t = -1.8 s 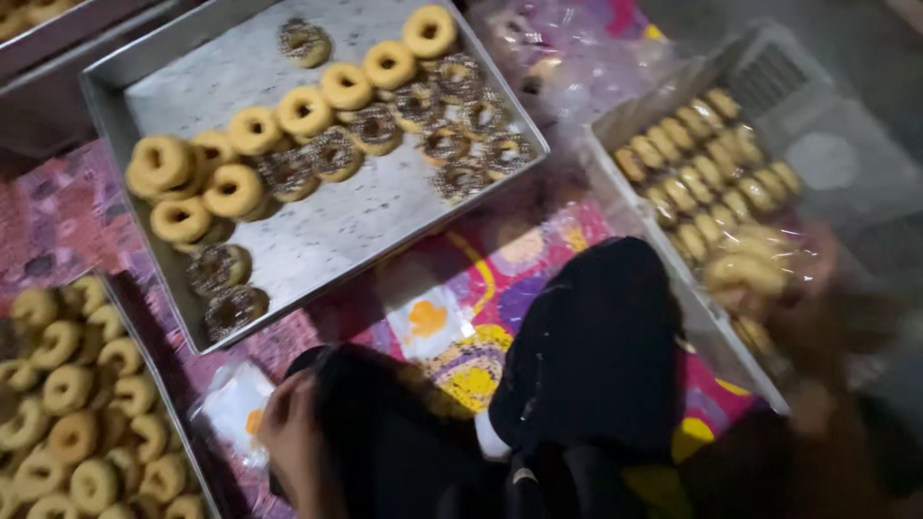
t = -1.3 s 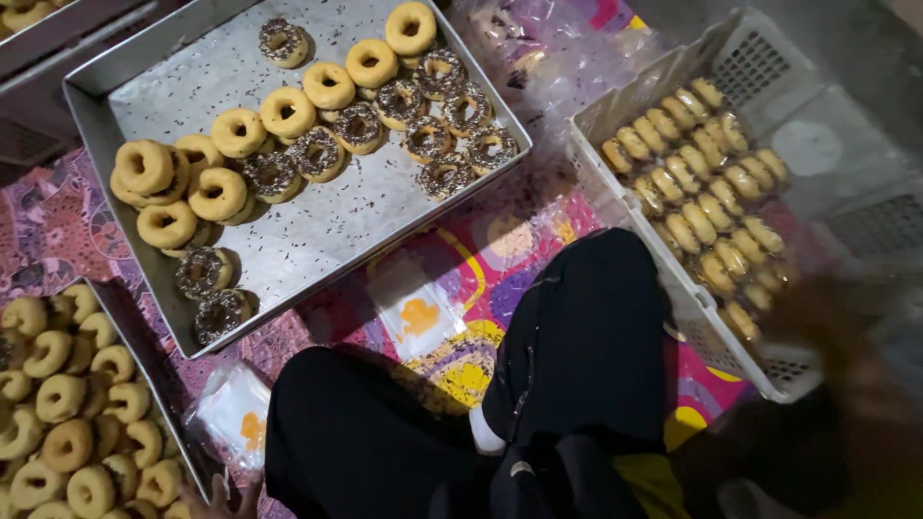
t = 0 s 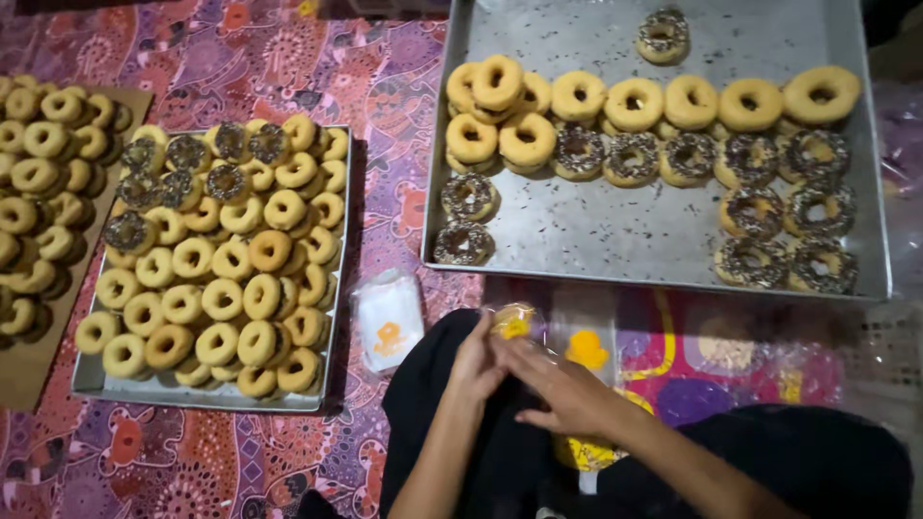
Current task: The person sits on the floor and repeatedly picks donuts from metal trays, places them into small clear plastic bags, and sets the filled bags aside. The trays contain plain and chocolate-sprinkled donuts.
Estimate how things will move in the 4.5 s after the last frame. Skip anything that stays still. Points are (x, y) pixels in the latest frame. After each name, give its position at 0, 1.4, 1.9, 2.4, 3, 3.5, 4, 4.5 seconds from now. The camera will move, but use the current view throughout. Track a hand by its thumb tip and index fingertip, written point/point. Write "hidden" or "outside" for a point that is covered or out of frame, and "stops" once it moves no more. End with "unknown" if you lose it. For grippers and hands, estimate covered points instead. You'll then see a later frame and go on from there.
chocolate-sprinkled donut: (469, 196) (647, 397) (668, 476) (629, 488) (491, 389) (639, 314) (674, 312) (674, 312)
clear bag with yellow logo: (515, 329) (645, 367) (675, 477) (635, 491) (492, 386) (639, 314) (674, 312) (674, 312)
clear bag with yellow logo: hidden hidden hidden hidden (586, 348) (586, 348) (587, 341) (529, 306)
left hand: (482, 311)/(500, 306) (608, 360)/(584, 330) (653, 454)/(652, 443) (614, 468)/(645, 454) (475, 414)/(469, 409) (562, 359)/(546, 322) (567, 340)/(549, 312) (509, 306)/(539, 299)
right hand: (525, 393)/(513, 348) (683, 405)/(688, 385) (694, 448)/(696, 430) (605, 492)/(598, 466) (525, 389)/(521, 391) (642, 320)/(656, 307) (571, 310)/(576, 306) (693, 261)/(712, 228)

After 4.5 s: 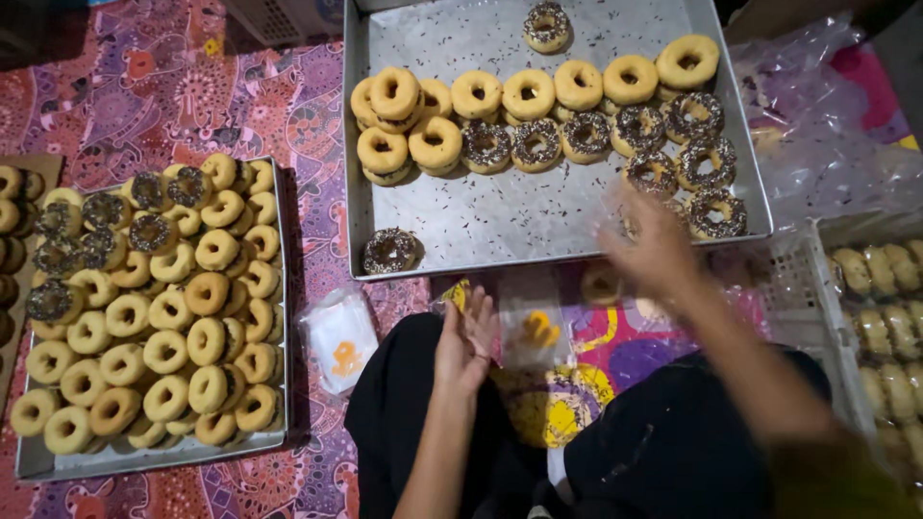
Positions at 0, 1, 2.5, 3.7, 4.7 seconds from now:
chocolate-sprinkled donut: (649, 174) (560, 344) (586, 509) (578, 304) (608, 288)
clear bag with yellow logo: (464, 303) (534, 334) (589, 514) (577, 304) (608, 288)
clear bag with yellow logo: hidden hidden (534, 335) (534, 335) (409, 325)
left hand: (450, 306)/(480, 295) (534, 332)/(534, 309) (580, 487)/(588, 476) (496, 376)/(478, 336) (399, 316)/(417, 307)
right hand: (606, 237)/(621, 205) (568, 383)/(603, 304) (641, 424)/(629, 356) (584, 304)/(589, 299) (472, 410)/(462, 391)

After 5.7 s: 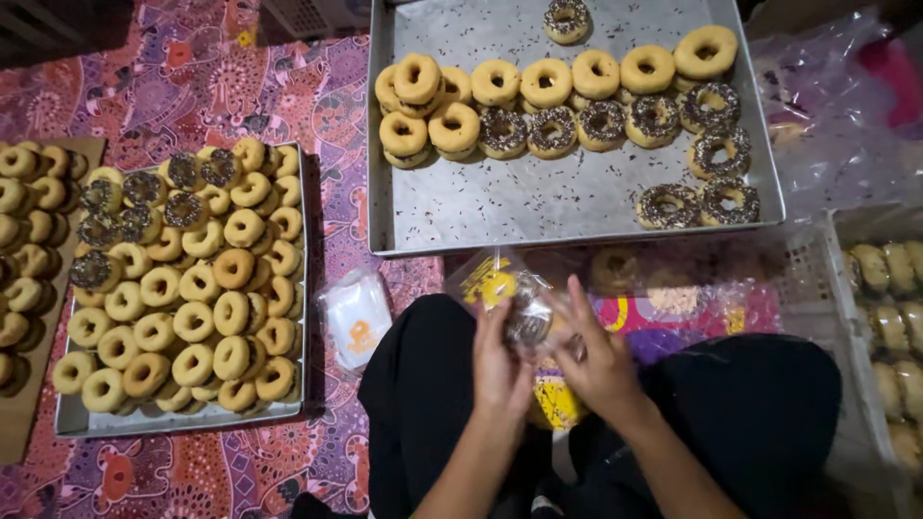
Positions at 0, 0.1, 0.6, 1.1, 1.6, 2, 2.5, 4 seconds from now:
chocolate-sprinkled donut: (531, 320) (553, 317) (595, 362) (589, 458) (542, 412) (468, 370) (602, 270) hidden
clear bag with yellow logo: (505, 294) (528, 295) (585, 357) (590, 459) (543, 413) (470, 367) (605, 268) hidden
left hand: (502, 301)/(505, 288) (522, 307)/(524, 294) (555, 338)/(552, 324) (584, 439)/(598, 434) (508, 378)/(517, 373) (450, 385)/(450, 376) (584, 271)/(578, 263) (522, 309)/(521, 286)
right hand: (543, 343)/(578, 276) (558, 338)/(596, 281) (602, 324)/(599, 314) (691, 355)/(675, 315) (556, 380)/(539, 371) (494, 369)/(494, 366) (609, 272)/(626, 272) outside

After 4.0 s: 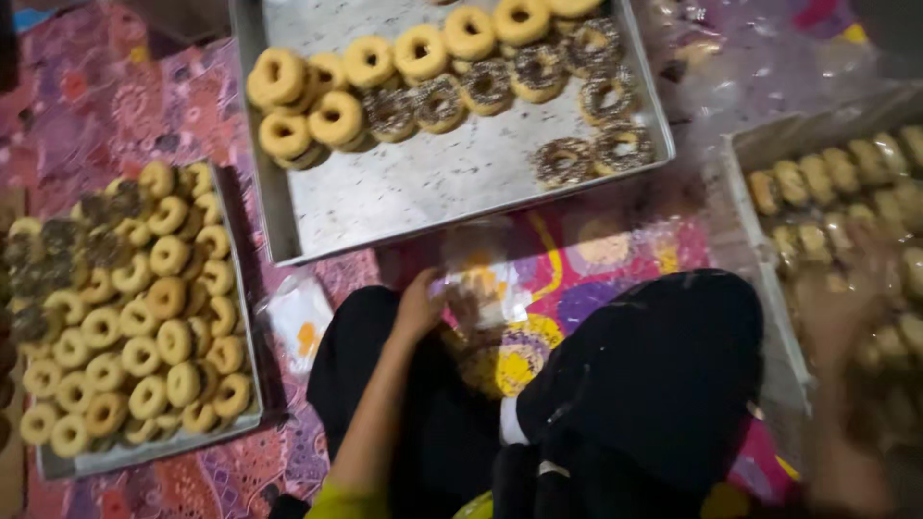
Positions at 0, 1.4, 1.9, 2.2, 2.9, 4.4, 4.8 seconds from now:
chocolate-sprinkled donut: (609, 99) (609, 99) (609, 99) (590, 77) (470, 315) (439, 457) (398, 430)
clear bag with yellow logo: (483, 284) (476, 289) (404, 276) (414, 273) (437, 299) (425, 460) (390, 432)
left hand: (445, 290)/(442, 268) (459, 284)/(453, 268) (388, 272)/(406, 264) (399, 270)/(419, 261) (457, 290)/(460, 279) (460, 418)/(469, 406) (396, 367)/(414, 354)
right hand: (843, 241)/(861, 227) (456, 270)/(462, 260) (557, 145)/(586, 70) (570, 117)/(595, 8) (474, 334)/(504, 242) (561, 310)/(551, 269) (441, 378)/(434, 368)

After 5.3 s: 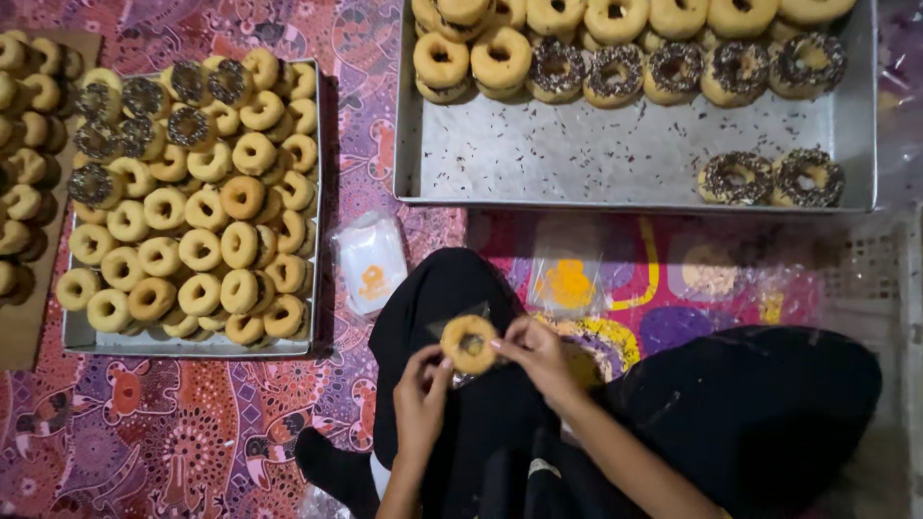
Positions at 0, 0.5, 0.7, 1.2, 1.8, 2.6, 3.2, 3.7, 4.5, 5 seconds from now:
chocolate-sprinkled donut: (470, 343) (650, 256) (675, 251) stops
chocolate-sprinkled donut: (736, 179) (736, 179) (736, 179) (736, 179) (741, 186) (614, 353) (607, 307) (601, 377) (610, 422) (566, 386)
clear bag with yellow logo: (470, 342) (650, 256) (675, 251) stops
clear bag with yellow logo: (565, 274) (565, 274) (574, 281) (594, 265) (558, 270) (589, 289) (604, 296) (615, 378) (636, 435) (578, 392)
left hand: (448, 361)/(444, 350) (568, 278)/(570, 253) (555, 272)/(564, 240) (541, 242)/(571, 248) (498, 251)/(538, 242) (530, 256)/(570, 247) (599, 296)/(599, 277) (598, 327)/(607, 320) (627, 415)/(633, 404) (532, 342)/(541, 345)
right hand: (498, 351)/(503, 338) (610, 265)/(629, 264) (560, 272)/(562, 259) (588, 361)/(575, 325) (754, 170)/(778, 183) (642, 336)/(622, 313) (619, 334)/(639, 287) (657, 322)/(648, 305) (703, 318)/(724, 269) (585, 350)/(568, 343)

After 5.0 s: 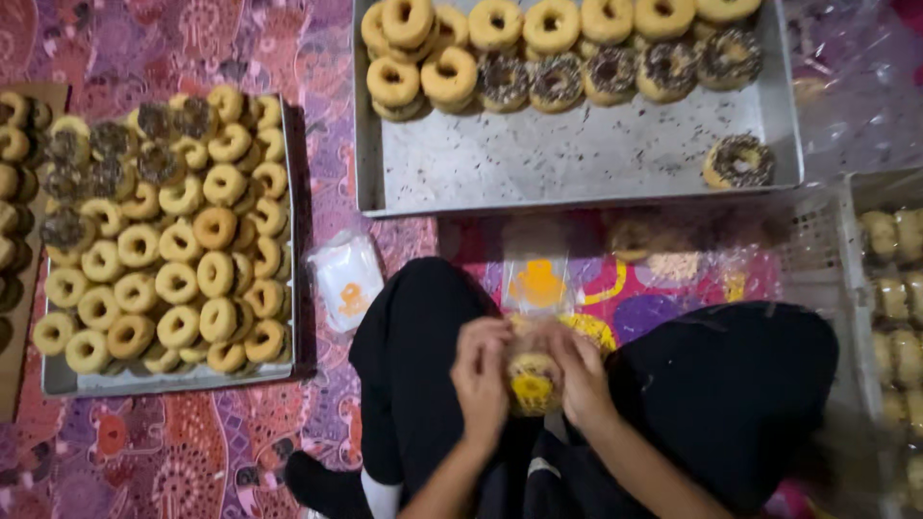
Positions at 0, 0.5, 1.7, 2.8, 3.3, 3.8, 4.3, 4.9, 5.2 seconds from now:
chocolate-sprinkled donut: (532, 379) (481, 340) hidden (635, 235) (635, 235) (635, 235) (635, 235) (635, 235) hidden
chocolate-sprinkled donut: (738, 163) (738, 163) (738, 163) (571, 267) (585, 337) (573, 400) (526, 345) (502, 325) (622, 246)
clear bag with yellow logo: (532, 379) (481, 340) hidden (635, 235) (635, 235) (635, 235) (635, 235) (635, 235) hidden
clear bag with yellow logo: (537, 274) (537, 274) (501, 247) (562, 262) (584, 327) (578, 402) (526, 344) (503, 323) (626, 244)
left hand: (495, 340)/(505, 342) (456, 363)/(454, 346) (491, 249)/(517, 246) (557, 277)/(567, 268) (565, 300)/(570, 288) (572, 393)/(576, 389) (480, 344)/(488, 344) (474, 341)/(474, 325) (598, 258)/(596, 245)
right hand: (550, 343)/(534, 338) (504, 340)/(508, 323) (622, 237)/(638, 200) (580, 305)/(640, 239) (610, 293)/(603, 281) (650, 330)/(663, 256) (535, 332)/(526, 322) (529, 327)/(528, 317) (631, 248)/(639, 248)

